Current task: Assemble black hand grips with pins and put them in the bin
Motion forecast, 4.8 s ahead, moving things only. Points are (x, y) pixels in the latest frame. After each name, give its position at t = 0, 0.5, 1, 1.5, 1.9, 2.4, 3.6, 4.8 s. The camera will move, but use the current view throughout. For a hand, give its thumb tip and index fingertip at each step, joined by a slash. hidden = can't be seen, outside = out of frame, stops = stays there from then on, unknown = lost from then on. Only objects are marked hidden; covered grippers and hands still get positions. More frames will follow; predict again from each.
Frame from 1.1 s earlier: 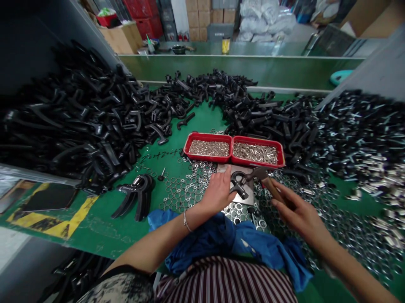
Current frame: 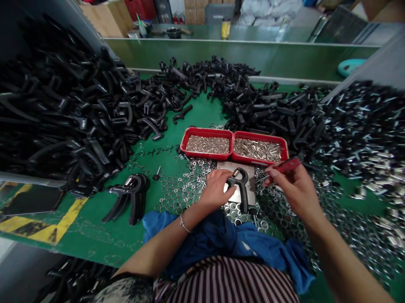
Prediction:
red-handled screwdriver: (282, 169) (252, 167) (242, 161) (253, 168) (241, 171) (272, 171) hidden (266, 183)
left hand: (235, 188)/(234, 175) (234, 187)/(233, 175) (233, 189)/(232, 175) (233, 190)/(232, 175) (233, 190)/(232, 175) (235, 192)/(232, 175) (201, 142)/(201, 142) (233, 185)/(236, 180)
right hand: (270, 171)/(273, 168) (252, 168)/(255, 167) (240, 168)/(241, 169) (252, 169)/(256, 170) (238, 175)/(245, 172) (268, 173)/(269, 174) (221, 140)/(220, 142) (239, 182)/(237, 181)

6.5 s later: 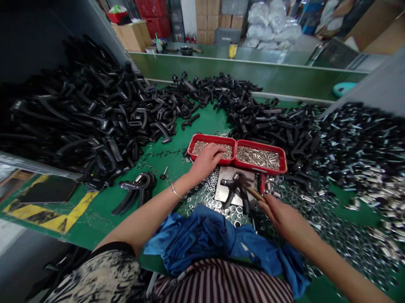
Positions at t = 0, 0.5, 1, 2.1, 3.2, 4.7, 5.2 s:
wooden-handled claw hammer: (265, 202) (278, 206) (283, 211) (282, 214) (274, 196) hidden (269, 233)
black hand grip: (235, 189) (237, 187) (238, 193) (238, 194) (238, 194) (129, 188) (136, 194)
left hand: (221, 152)/(225, 152) (236, 172)/(237, 172) (244, 176)/(243, 178) (246, 178)/(243, 180) (229, 198)/(227, 196) (137, 162)/(133, 164) (173, 134)/(171, 139)
right hand: (266, 206)/(266, 208) (269, 197)/(266, 205) (279, 202)/(271, 204) (278, 205)/(272, 209) (273, 191)/(274, 199) unknown

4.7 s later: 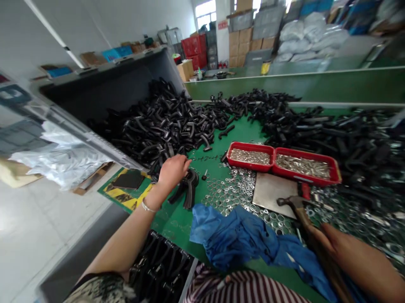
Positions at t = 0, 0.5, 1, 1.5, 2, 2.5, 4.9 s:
black grip handle with spring mount: hidden (211, 139) (215, 156) (224, 177) (275, 184) (274, 188) (261, 183)
small metal spring: hidden hidden (393, 199) (274, 199) (295, 188) (294, 188) hidden
left hand: (189, 162)/(185, 164) (212, 143)/(210, 147) (218, 160)/(217, 158) (222, 178)/(226, 176) (296, 183)/(290, 180) (292, 189)/(289, 187) (268, 172)/(270, 172)

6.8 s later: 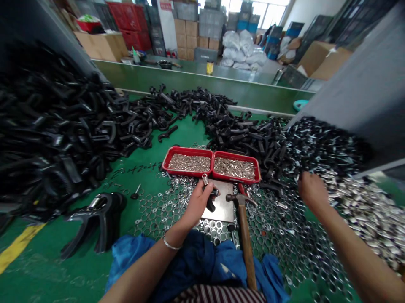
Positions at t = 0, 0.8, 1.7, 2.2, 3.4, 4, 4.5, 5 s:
wooden-handled claw hammer: (246, 237) (246, 237) (246, 237) (246, 237) (246, 237) (250, 240) (273, 252) (249, 227)
black grip handle with spring mount: (209, 199) (213, 203) (211, 213) (214, 210) (228, 201) (212, 200) stops
shiny metal sleeve: (205, 179) (211, 180) (211, 197) (208, 198) hidden (224, 192) stops
left hand: (212, 182)/(214, 186) (219, 187)/(220, 190) (217, 198)/(218, 198) (213, 198)/(214, 199) (226, 202)/(224, 202) (225, 165)/(225, 167) (226, 162)/(227, 162) (267, 237)/(264, 233)
right hand: (299, 180)/(298, 178) (230, 206)/(228, 199) (220, 202)/(216, 220) (218, 211)/(219, 219) (236, 220)/(236, 215) (244, 231)/(242, 227) (265, 238)/(264, 234) (240, 222)/(242, 214)

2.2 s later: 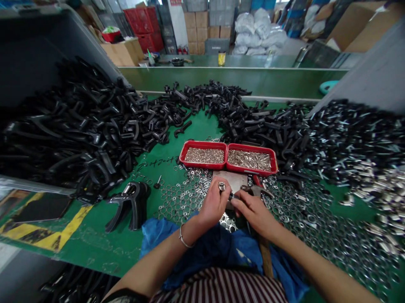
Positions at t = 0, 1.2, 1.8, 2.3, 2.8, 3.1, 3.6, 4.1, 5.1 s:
wooden-handled claw hammer: (265, 244) (265, 244) (266, 230) (291, 242) (265, 216) (281, 221) (277, 216) (270, 201) (266, 209)
black grip handle with spring mount: (229, 199) (243, 192) (227, 190) (227, 190) (227, 190) (227, 190) (231, 191) (233, 191) (245, 202)
shiny metal sleeve: (222, 187) hidden (239, 183) (239, 183) (239, 183) (239, 183) (238, 185) (239, 184) hidden
left hand: (227, 186)/(229, 187) (241, 192)/(238, 193) (239, 157)/(239, 159) (240, 153)/(241, 154) (284, 225)/(281, 222) (248, 212)/(253, 209) (232, 182)/(231, 184) (239, 202)/(232, 176) (206, 152)/(207, 145)
right hand: (233, 199)/(233, 207) (251, 209)/(251, 205) (260, 220)/(258, 217) (282, 228)/(282, 224) (255, 211)/(257, 203) (275, 211)/(273, 205) (267, 209)/(271, 220) (262, 200)/(262, 200) (262, 205)/(261, 198)

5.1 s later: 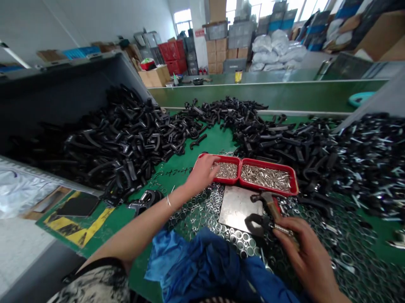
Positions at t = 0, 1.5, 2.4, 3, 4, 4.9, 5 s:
black grip handle with spring mount: (258, 226) (257, 234) (253, 227) (247, 225) (236, 203) stops
plain black grip handle: hidden (237, 232) (244, 226) (239, 245) (233, 219) stops
left hand: (218, 167)/(220, 160) (244, 201)/(250, 207) (246, 201)/(248, 202) (245, 234)/(248, 225) (252, 170)/(251, 172) (231, 195)/(229, 195) (235, 199)/(233, 201)
right hand: (278, 232)/(277, 224) (259, 208)/(260, 209) (254, 207)/(254, 208) (244, 226)/(238, 219) (257, 170)/(257, 172) (251, 200)/(252, 202) (250, 203)/(251, 203)

